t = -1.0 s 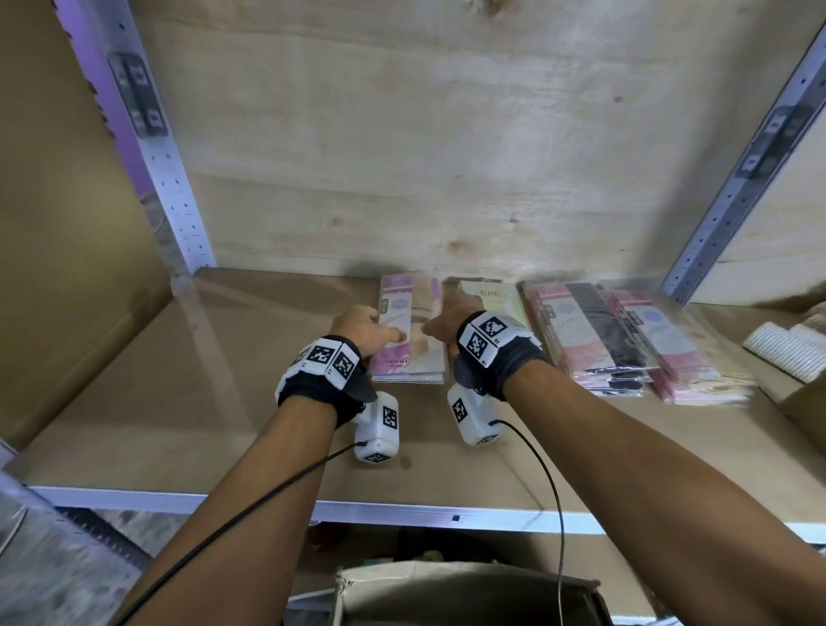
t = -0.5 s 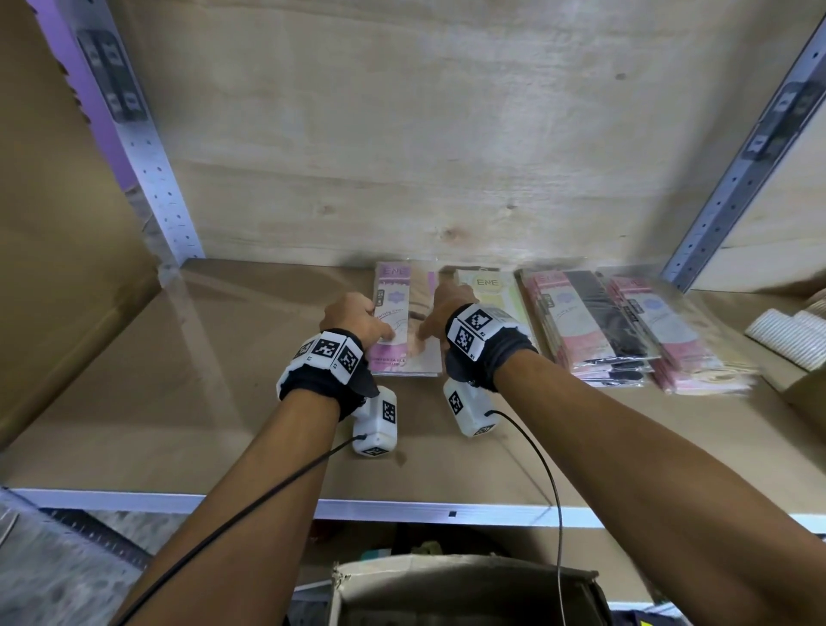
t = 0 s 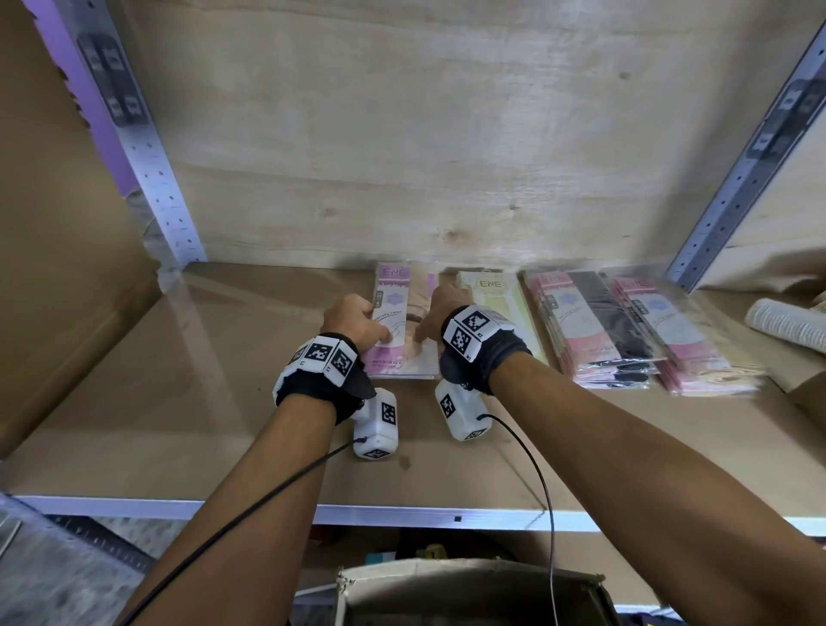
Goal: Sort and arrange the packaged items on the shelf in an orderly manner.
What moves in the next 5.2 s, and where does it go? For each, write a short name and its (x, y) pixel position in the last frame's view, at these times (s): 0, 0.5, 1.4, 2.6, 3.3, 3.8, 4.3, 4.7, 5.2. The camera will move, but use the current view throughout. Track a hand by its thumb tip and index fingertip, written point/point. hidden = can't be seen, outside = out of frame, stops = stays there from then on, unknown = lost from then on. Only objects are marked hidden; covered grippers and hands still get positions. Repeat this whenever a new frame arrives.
purple and beige sock packet stack: (405, 320) (405, 320) (358, 314) stops
light green sock packet stack: (498, 302) (498, 302) (498, 302) (498, 302) (505, 323) (473, 327) (465, 321) stops
left hand: (390, 338)/(380, 321) (393, 334)/(383, 320) (341, 331)/(335, 317) (482, 323)/(444, 298) (483, 337)/(474, 327) (459, 330)/(447, 335) (459, 321)/(441, 324) (469, 297)/(439, 276) (577, 319)/(534, 307)
right hand: (420, 332)/(437, 312) (413, 335)/(434, 316) (367, 329)/(394, 303) (505, 317)/(515, 300) (512, 322)/(527, 311) (484, 321)/(499, 304) (478, 316)/(494, 304) (546, 290)/(541, 275) (641, 303)/(638, 289)

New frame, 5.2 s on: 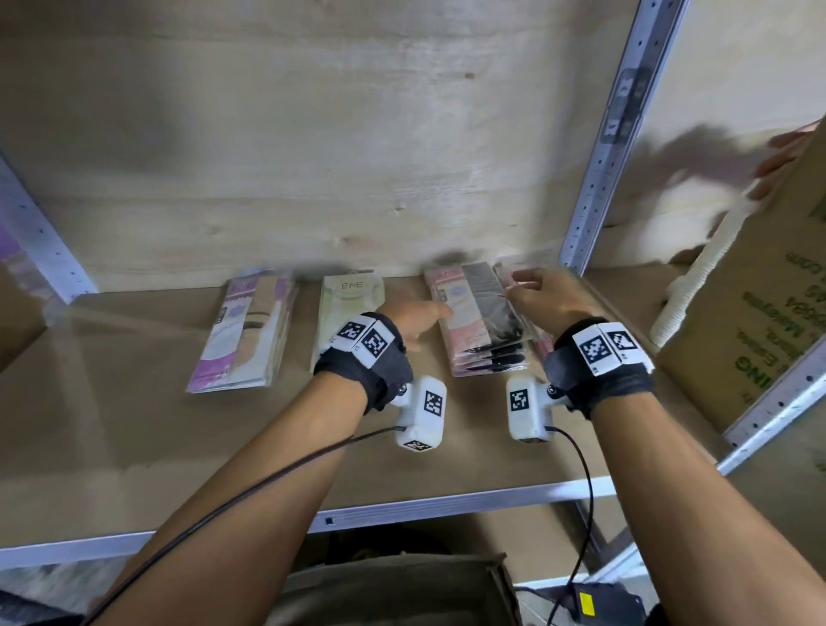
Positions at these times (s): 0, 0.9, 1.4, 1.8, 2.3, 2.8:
pink and black sock packet stack: (475, 316) (470, 319) (456, 316) (458, 317) (453, 305) (453, 305)
pink and beige sock packet stack: (536, 310) (536, 310) (536, 310) (536, 310) (572, 320) (562, 311)
left hand: (452, 310)/(421, 303) (477, 336)/(460, 325) (460, 332)/(447, 322) (459, 298)/(426, 290) (578, 294)/(552, 293) (568, 322)/(552, 318)
right hand: (509, 289)/(511, 275) (487, 326)/(488, 318) (469, 322)/(471, 317) (493, 290)/(506, 279) (608, 296)/(607, 282) (592, 321)/(579, 316)

